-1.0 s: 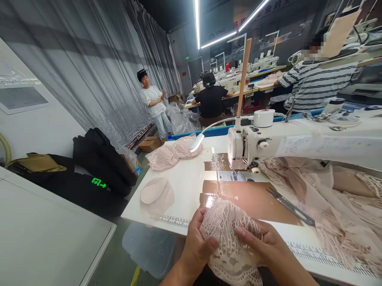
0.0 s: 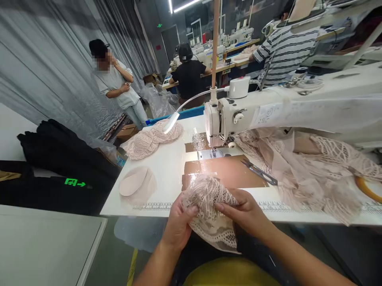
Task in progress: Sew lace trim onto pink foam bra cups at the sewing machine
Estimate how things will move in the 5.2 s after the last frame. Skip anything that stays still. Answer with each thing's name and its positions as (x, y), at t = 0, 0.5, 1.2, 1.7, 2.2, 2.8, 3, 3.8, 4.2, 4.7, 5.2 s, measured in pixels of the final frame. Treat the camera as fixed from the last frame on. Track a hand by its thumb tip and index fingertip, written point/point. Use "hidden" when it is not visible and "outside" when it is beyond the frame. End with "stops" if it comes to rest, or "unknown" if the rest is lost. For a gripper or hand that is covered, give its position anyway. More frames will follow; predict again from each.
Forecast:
pink foam bra cup with lace: (210, 208) (211, 211) (221, 216) (224, 196) (210, 222) (211, 207) (214, 202) (207, 183) (192, 159) (197, 162) (200, 160)
left hand: (193, 202)/(194, 189) (189, 204)/(186, 201) (212, 227)/(213, 199) (215, 243)/(206, 256) (209, 227)/(208, 220) (207, 193)/(208, 195) (208, 184)/(208, 191) (190, 162)/(190, 168) (201, 158)/(202, 164) (215, 162)/(217, 167) (212, 158)/(216, 156)
right hand: (216, 206)/(224, 214) (217, 196)/(215, 198) (225, 193)/(229, 199) (232, 179)/(230, 181) (211, 213)/(207, 214) (212, 190)/(218, 198) (212, 182)/(214, 186) (219, 164)/(219, 170) (227, 159)/(223, 163) (224, 167)/(217, 167) (223, 163)/(215, 159)

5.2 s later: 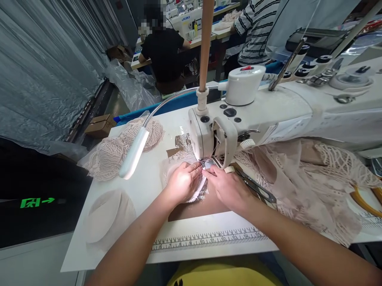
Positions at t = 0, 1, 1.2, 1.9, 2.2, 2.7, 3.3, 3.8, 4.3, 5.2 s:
pink foam bra cup with lace: (186, 176) (183, 174) (189, 196) (204, 209) (195, 201) (189, 192) (187, 192) stops
left hand: (200, 176)/(205, 170) (187, 179)/(193, 169) (192, 205)/(204, 198) (205, 191)/(206, 175) (196, 184)/(205, 171) (199, 191)/(200, 191) (197, 195)/(203, 195) (204, 199)/(211, 194) (198, 195)/(208, 185) (194, 191)/(205, 180)
right hand: (214, 178)/(203, 172) (216, 179)/(203, 175) (217, 181)/(205, 179) (216, 181)/(211, 182) (215, 180)/(209, 180) (220, 179)/(208, 180) (227, 205)/(211, 201) (226, 204)/(211, 200) (224, 197)/(213, 196) (223, 195)/(215, 196)

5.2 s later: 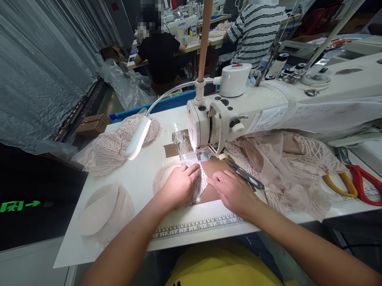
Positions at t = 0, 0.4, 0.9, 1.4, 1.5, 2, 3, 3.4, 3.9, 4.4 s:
pink foam bra cup with lace: (184, 181) (183, 174) (177, 161) (175, 155) (175, 155) (173, 154) (186, 182) (185, 175) (184, 169) (183, 166)
left hand: (191, 181)/(201, 172) (188, 173)/(199, 163) (191, 170)/(199, 163) (191, 166)/(199, 161) (190, 165)/(198, 159) (187, 162)/(194, 156) (195, 174)/(200, 165) (192, 172)/(201, 164) (192, 172)/(201, 164) (194, 170)/(201, 162)
right hand: (218, 184)/(210, 186) (212, 176)/(210, 182) (210, 172)/(203, 172) (209, 168)/(199, 163) (210, 168)/(199, 164) (209, 167)/(199, 164) stops

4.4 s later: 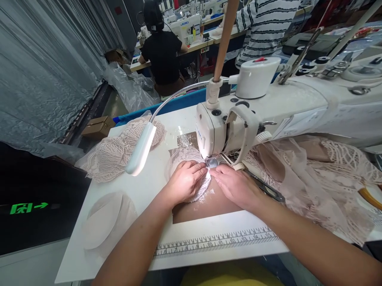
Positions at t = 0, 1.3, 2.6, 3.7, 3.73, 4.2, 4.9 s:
pink foam bra cup with lace: (190, 173) (189, 170) (188, 169) (187, 169) (188, 169) (185, 169) (183, 166)
left hand: (203, 178)/(210, 169) (205, 185)/(204, 183) (206, 183)/(208, 176) (205, 184)/(206, 187) (205, 184)/(206, 187) (209, 189)/(212, 178) (206, 184)/(209, 178)
right hand: (218, 176)/(209, 174) (222, 177)/(211, 175) (221, 182)/(210, 182) (219, 178)/(210, 172) (217, 178)/(209, 172) (214, 182)/(215, 188) (218, 180)/(212, 181)

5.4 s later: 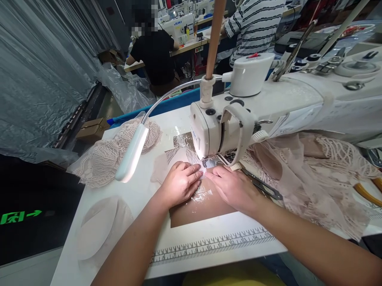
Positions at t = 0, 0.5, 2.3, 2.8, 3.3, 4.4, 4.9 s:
pink foam bra cup with lace: (179, 164) (171, 159) (162, 163) stops
pink foam bra cup with lace: (104, 230) hidden (166, 245) outside (210, 230) (201, 204) (196, 196)
left hand: (201, 182)/(205, 173) (189, 168)/(193, 160) (159, 233)/(156, 212) (196, 253)/(203, 221) (202, 192)/(203, 183) (204, 187)/(204, 170) (199, 182)/(204, 168)

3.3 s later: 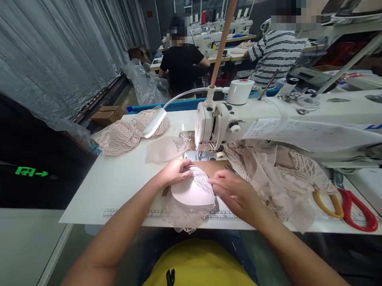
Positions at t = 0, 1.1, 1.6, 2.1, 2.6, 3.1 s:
pink foam bra cup with lace: (192, 195) (190, 181) (189, 174) stops
left hand: (193, 173)/(195, 168) (196, 172)/(199, 160) (192, 167)/(199, 158) (196, 171)/(199, 167) stops
right hand: (208, 186)/(205, 182) (202, 172)/(201, 166) (205, 167)/(201, 163) (210, 168)/(200, 166) (205, 168)/(203, 174) (209, 168)/(201, 168)

